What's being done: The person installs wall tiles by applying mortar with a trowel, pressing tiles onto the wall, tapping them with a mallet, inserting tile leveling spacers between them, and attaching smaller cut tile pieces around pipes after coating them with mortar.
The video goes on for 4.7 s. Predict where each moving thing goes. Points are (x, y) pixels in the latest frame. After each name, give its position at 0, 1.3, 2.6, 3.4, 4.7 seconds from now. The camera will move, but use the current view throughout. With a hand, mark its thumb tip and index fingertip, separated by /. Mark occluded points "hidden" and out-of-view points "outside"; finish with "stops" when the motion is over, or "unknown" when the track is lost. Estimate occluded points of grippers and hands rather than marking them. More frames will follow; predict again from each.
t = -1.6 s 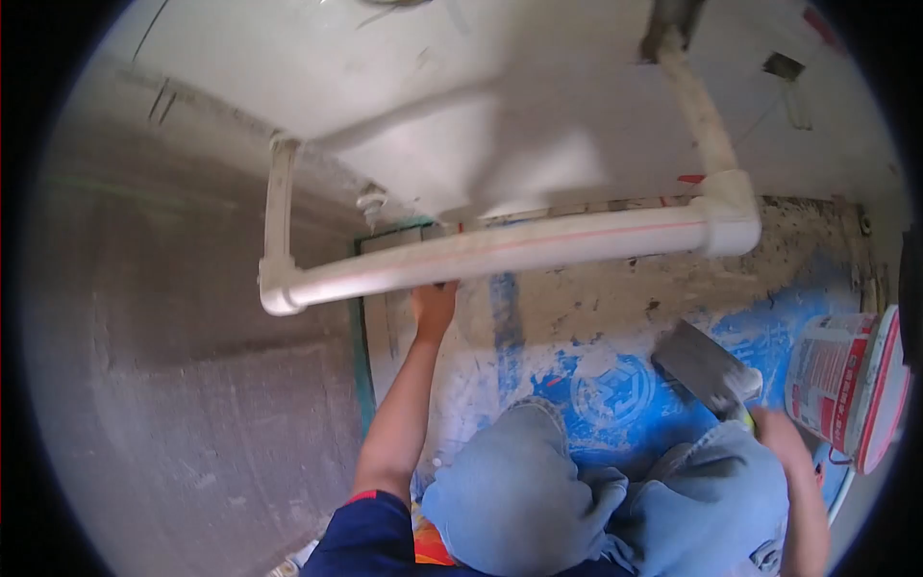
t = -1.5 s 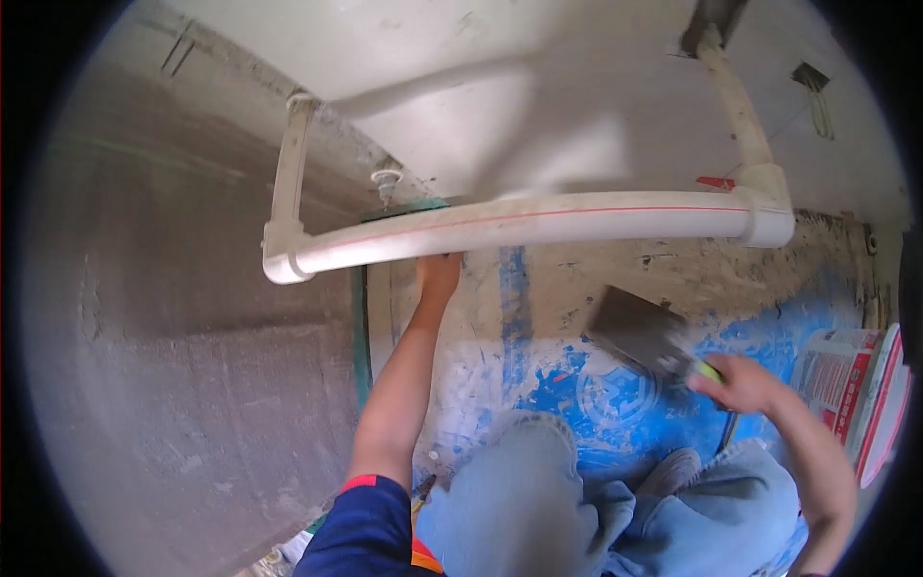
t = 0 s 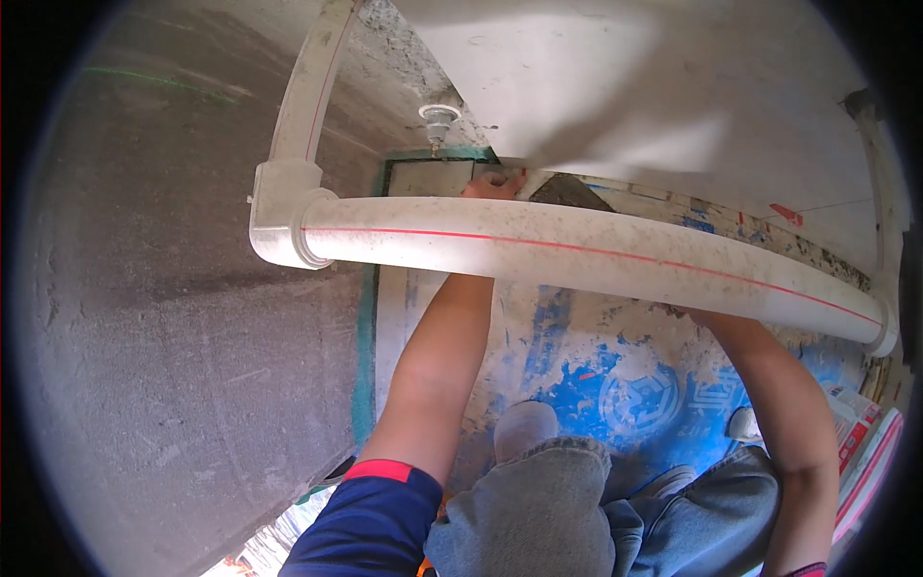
steel trowel with green handle: (571, 195) (639, 353) stops
left hand: (521, 178)/(503, 183) (525, 327)/(530, 310) unknown
right hand: (660, 261)/(656, 267) (759, 410)/(761, 417) (148, 351)/(219, 417) (191, 128)/(207, 149) unknown

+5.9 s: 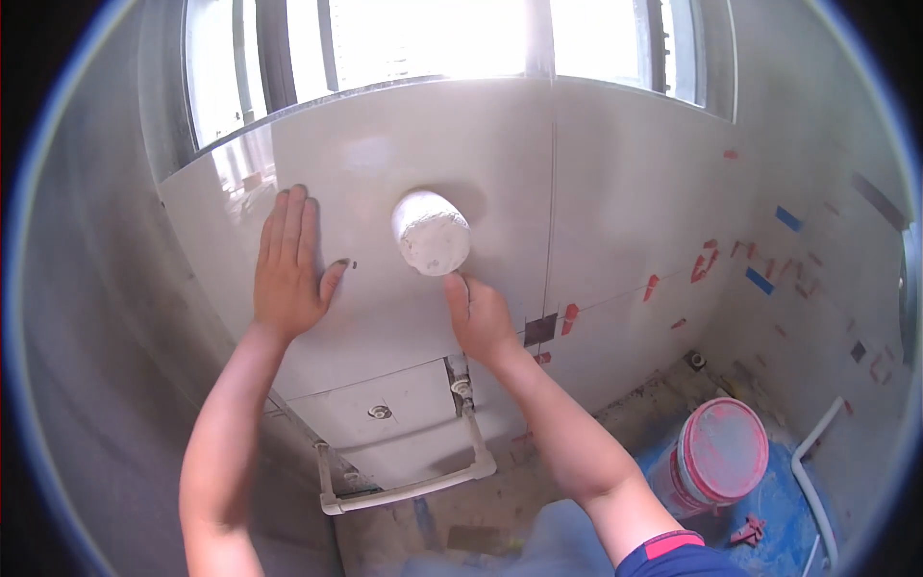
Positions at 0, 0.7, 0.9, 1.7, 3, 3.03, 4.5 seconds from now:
white rubber mallet: (433, 235) (499, 175) (497, 186) (510, 189) (251, 223) (261, 216) (531, 545)
left hand: (333, 255)/(303, 195) (302, 213)/(282, 152) (302, 212)/(280, 156) (309, 217)/(288, 157) (294, 278)/(240, 259) (290, 279)/(238, 256) (227, 282)/(245, 307)
right hand: (445, 278)/(454, 298) (495, 257)/(503, 275) (514, 249)/(520, 268) (519, 252)/(515, 268) (299, 260)/(341, 261) (308, 253)/(351, 255) (629, 515)/(644, 495)

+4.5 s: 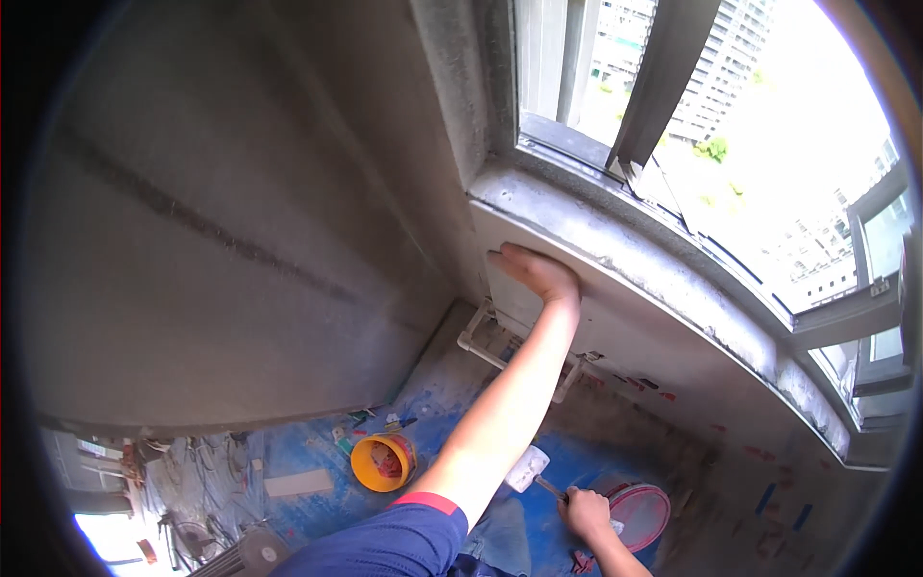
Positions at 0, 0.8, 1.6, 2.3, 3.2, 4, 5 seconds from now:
white rubber mallet: (528, 469) (558, 373) (580, 375) (552, 373) (510, 394) (514, 396) (537, 376)
left hand: (503, 245)/(505, 240) (480, 279)/(489, 262) (474, 272)/(486, 256) (470, 236)/(484, 208) (558, 292)/(587, 276) (467, 233)/(463, 237) (503, 235)/(471, 233)
right hand: (559, 502)/(571, 502) (610, 405)/(629, 415) (627, 417)/(643, 426) (584, 424)/(600, 437) (527, 450)/(539, 471) (555, 437)/(573, 447) (610, 401)/(636, 399)

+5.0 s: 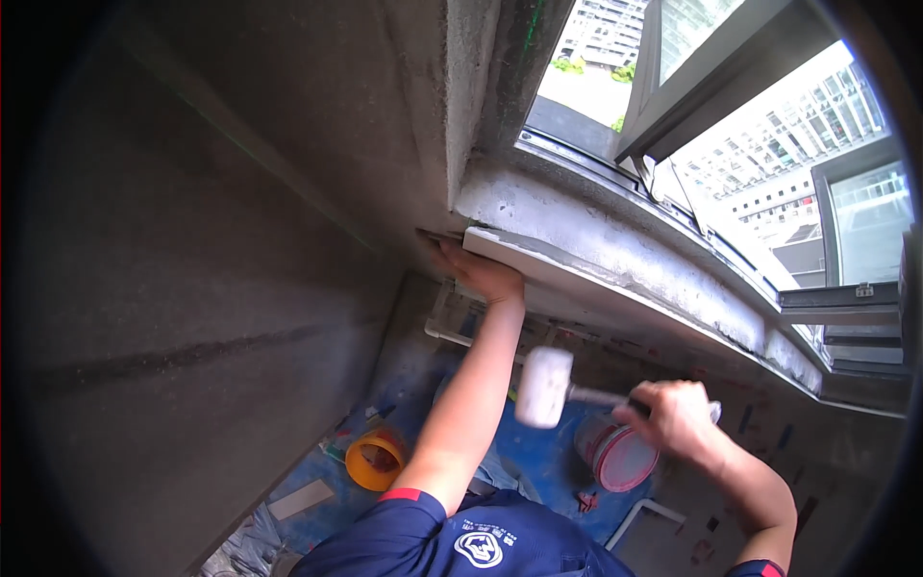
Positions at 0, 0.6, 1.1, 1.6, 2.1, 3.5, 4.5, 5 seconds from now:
white rubber mallet: (545, 388) (557, 374) (565, 367) (541, 396) (566, 352) (534, 408) (499, 315) (461, 317)
left hand: (475, 232)/(434, 231) (480, 230)/(431, 230) (469, 234)/(429, 227) (474, 229)/(428, 227) (461, 226)/(434, 214) (541, 279)/(498, 248) (532, 275)/(556, 281) (535, 277)/(556, 282)
right hand: (628, 406)/(647, 395) (635, 403)/(653, 391) (642, 390)/(662, 385) (631, 400)/(652, 387) (634, 392)/(653, 389) (557, 451)/(569, 449) (532, 338)/(552, 336) (506, 335)/(527, 331)

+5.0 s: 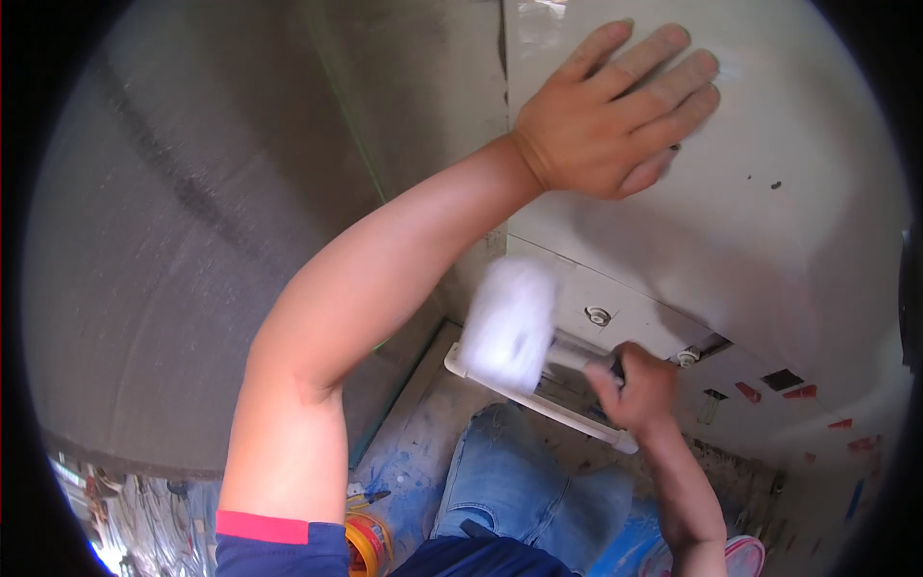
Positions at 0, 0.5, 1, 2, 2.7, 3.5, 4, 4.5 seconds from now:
white rubber mallet: (511, 326) (533, 370) (665, 372) (708, 411) (765, 380) (821, 245) outside (727, 268)
left hand: (664, 148)/(710, 103) (660, 120)/(689, 65) (693, 128)/(726, 67) (782, 155)/(794, 94) (770, 176)/(785, 94) (653, 69)/outside (638, 85)/(637, 32) (647, 77)/(640, 59)
right hand: (592, 364)/(628, 363) (619, 390)/(649, 382) (694, 388)/(701, 391) (728, 401)/(725, 404) (778, 403)/(766, 398) (822, 332)/(815, 335) (752, 132)/(783, 179) (728, 327)/(740, 336)

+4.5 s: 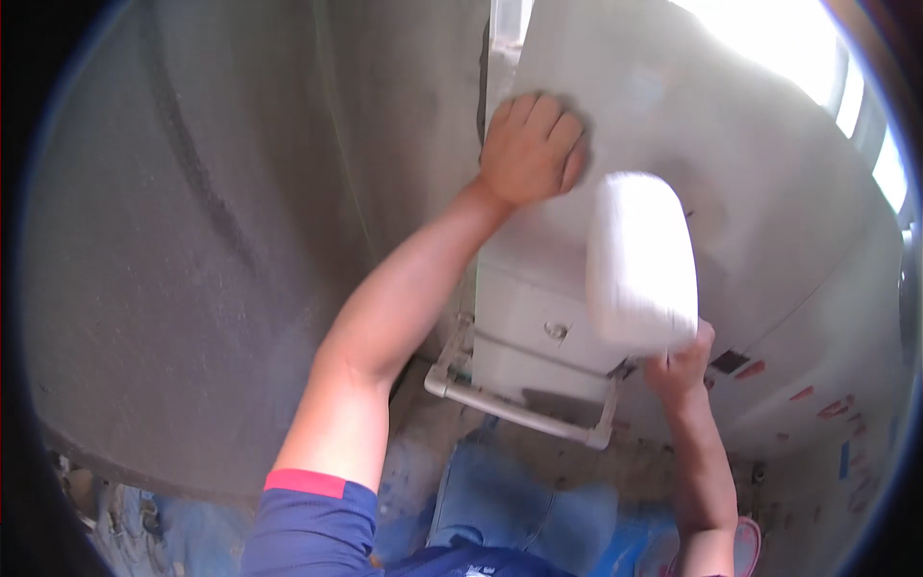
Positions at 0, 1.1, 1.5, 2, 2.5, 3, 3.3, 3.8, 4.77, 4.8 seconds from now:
white rubber mallet: (642, 265) (624, 366) (650, 334) (647, 446) (651, 482) (415, 346) (446, 305) stops
left hand: (573, 138)/(568, 126) (687, 171)/(677, 164) (686, 169)/(677, 160) (687, 173)/(683, 152) (563, 195)/(590, 161) (587, 190)/(617, 132) (588, 197)/(613, 132) unknown
right hand: (649, 307)/(662, 314) (647, 383)/(653, 384) (664, 358)/(661, 368) (643, 474)/(630, 484) (631, 518)/(616, 529) (407, 387)/(412, 403) (425, 336)/(426, 348) stops

